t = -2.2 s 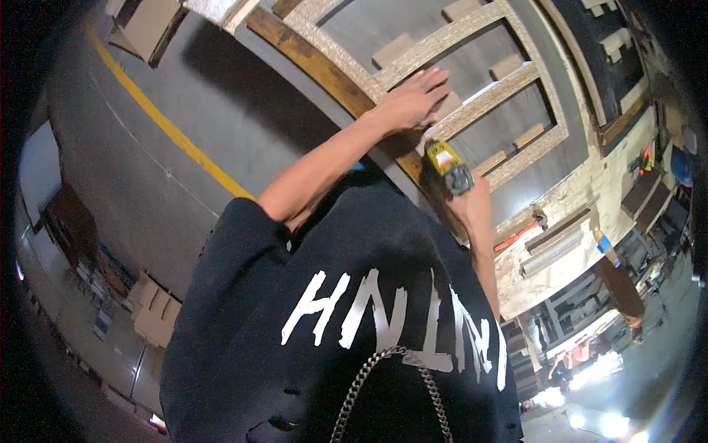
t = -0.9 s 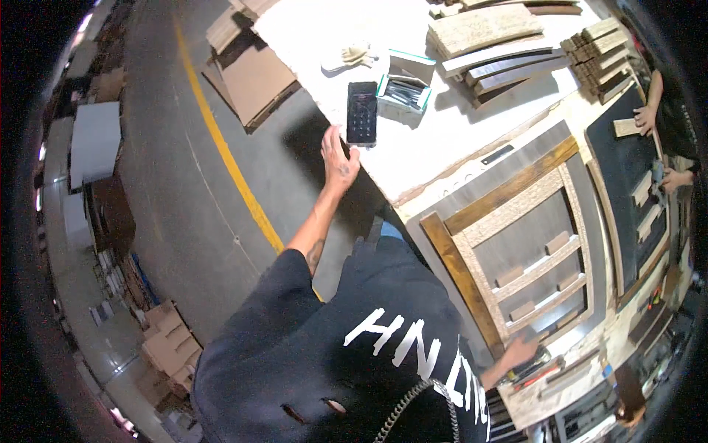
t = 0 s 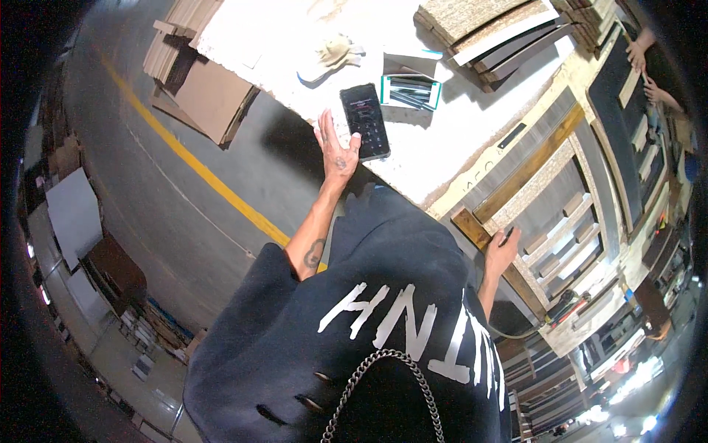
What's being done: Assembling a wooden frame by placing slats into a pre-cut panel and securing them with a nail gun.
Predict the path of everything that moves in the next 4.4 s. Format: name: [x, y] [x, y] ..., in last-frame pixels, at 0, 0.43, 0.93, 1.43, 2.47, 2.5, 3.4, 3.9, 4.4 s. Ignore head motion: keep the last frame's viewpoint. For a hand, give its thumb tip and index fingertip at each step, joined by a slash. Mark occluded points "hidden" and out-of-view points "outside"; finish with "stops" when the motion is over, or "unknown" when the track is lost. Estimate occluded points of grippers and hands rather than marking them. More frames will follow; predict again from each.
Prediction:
left hand: [359, 138]/[328, 111] [368, 144]/[334, 112] [367, 147]/[333, 112] [379, 147]/[336, 112] [362, 124]/[325, 97] [362, 125]/[326, 97] [371, 145]/[334, 108] [361, 135]/[327, 106] [353, 125]/[320, 98]

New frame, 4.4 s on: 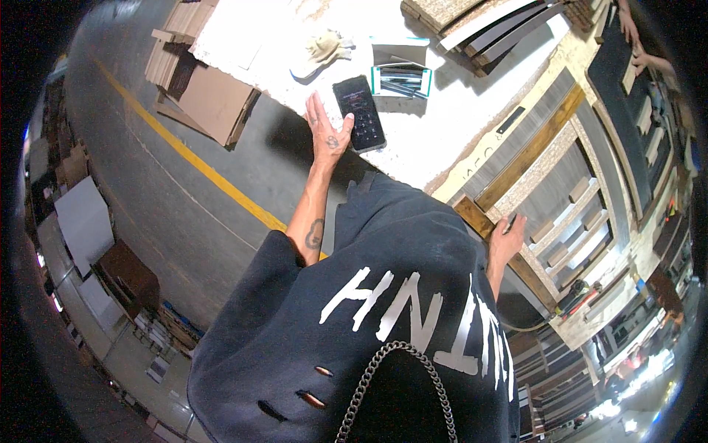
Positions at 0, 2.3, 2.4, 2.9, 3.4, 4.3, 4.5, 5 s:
small dark stick-shaped item: [509, 224] [449, 168] [442, 170] [486, 196] [489, 200] stops
right hand: [505, 218]/[520, 215] [440, 170]/[449, 159] [436, 171]/[444, 165] [479, 193]/[493, 179] [484, 197]/[497, 183] unknown

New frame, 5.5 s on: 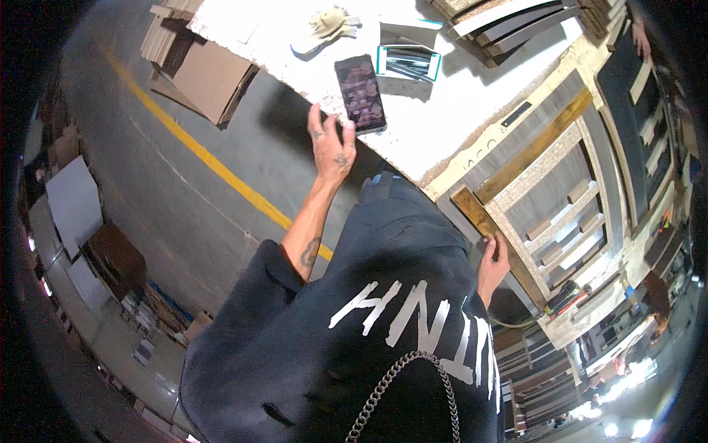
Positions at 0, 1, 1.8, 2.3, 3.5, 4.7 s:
black smartphone: [361, 94] [361, 94] [361, 94] [361, 94] [427, 127] [438, 121]
left hand: [351, 126]/[339, 115] [375, 148]/[371, 137] [359, 111]/[336, 88] [366, 110]/[351, 84] [418, 162]/[403, 120] [404, 125]/[428, 102]

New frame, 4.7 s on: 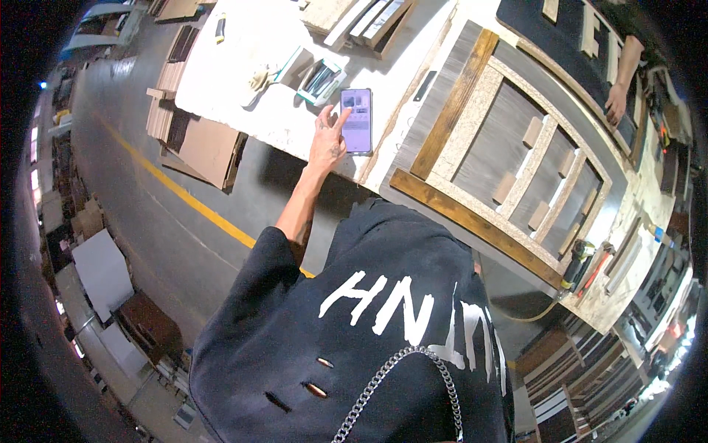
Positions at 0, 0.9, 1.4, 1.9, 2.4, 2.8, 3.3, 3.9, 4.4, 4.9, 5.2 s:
yellow pneumatic nail gun: [579, 260] [579, 260] [579, 260] [580, 253] [596, 246] stops
left hand: [338, 138]/[349, 111] [333, 152]/[341, 126] [402, 162]/[407, 140] [441, 177]/[430, 152] [440, 191]/[420, 168] [444, 188]/[421, 167] [469, 128]/[452, 112] [460, 132]/[445, 113] [475, 202]/[471, 191] [467, 199]/[467, 192] [505, 151]/[508, 137]
right hand: [466, 259]/[462, 259] [461, 254]/[457, 253] [484, 278]/[485, 276] [560, 259]/[579, 256] [579, 251]/[591, 250] [559, 253]/[570, 250] [571, 214]/[583, 217] [572, 217]/[584, 218] [570, 214]/[585, 215] [574, 212]/[581, 221] [575, 211]/[580, 225]

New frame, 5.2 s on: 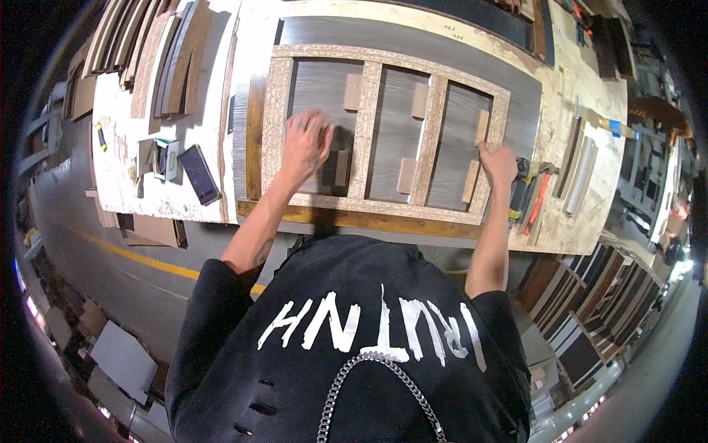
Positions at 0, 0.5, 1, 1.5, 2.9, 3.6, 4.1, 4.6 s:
yellow pneumatic nail gun: [521, 181] [521, 181] [521, 181] [521, 181] [440, 90] [414, 71] [408, 68] [405, 64]
slatted particleboard frame: [393, 133] [389, 138] [388, 135] [397, 139] [377, 122] [376, 128] stops
left hand: [332, 129]/[325, 115] [401, 92]/[374, 54] [402, 85]/[376, 55] [395, 93]/[376, 58] [389, 90]/[363, 53] [391, 90]/[368, 55] stops
right hand: [478, 145]/[496, 157] [487, 146]/[508, 159] [491, 142]/[510, 160] [493, 155]/[511, 163] [450, 107]/[454, 82] [427, 93]/[420, 74] [421, 88]/[419, 74] [421, 87]/[415, 70]

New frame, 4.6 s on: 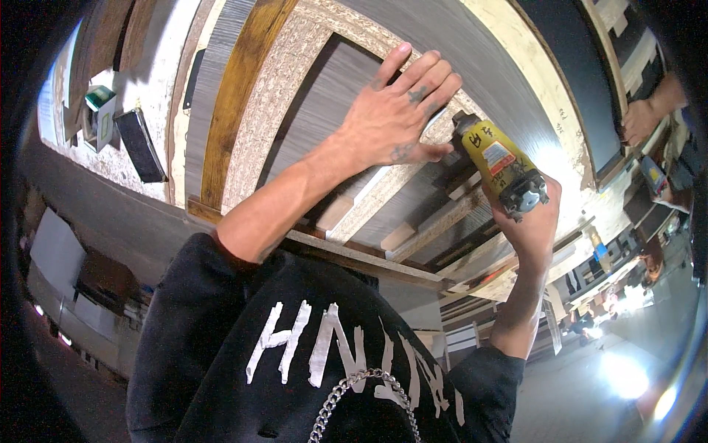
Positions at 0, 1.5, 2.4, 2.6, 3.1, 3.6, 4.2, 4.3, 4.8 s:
yellow pneumatic nail gun: [498, 164] [471, 289] [465, 282] [446, 275] [534, 241] [514, 257] stops
slatted particleboard frame: [396, 172] [408, 179] [408, 179] [408, 179] [408, 179] [385, 183] [375, 186] [378, 186] [386, 191]
left hand: [445, 152]/[457, 81] [266, 177]/[224, 160] [267, 171]/[224, 148] [267, 167]/[223, 138] unknown
right hand: [488, 191]/[498, 164] [461, 281]/[474, 274] [456, 271]/[481, 261] [435, 258]/[453, 250] [525, 227]/[536, 234] [478, 91]/[490, 77] [445, 67]/[451, 61] [441, 69]/[444, 58] [437, 62]/[440, 47]

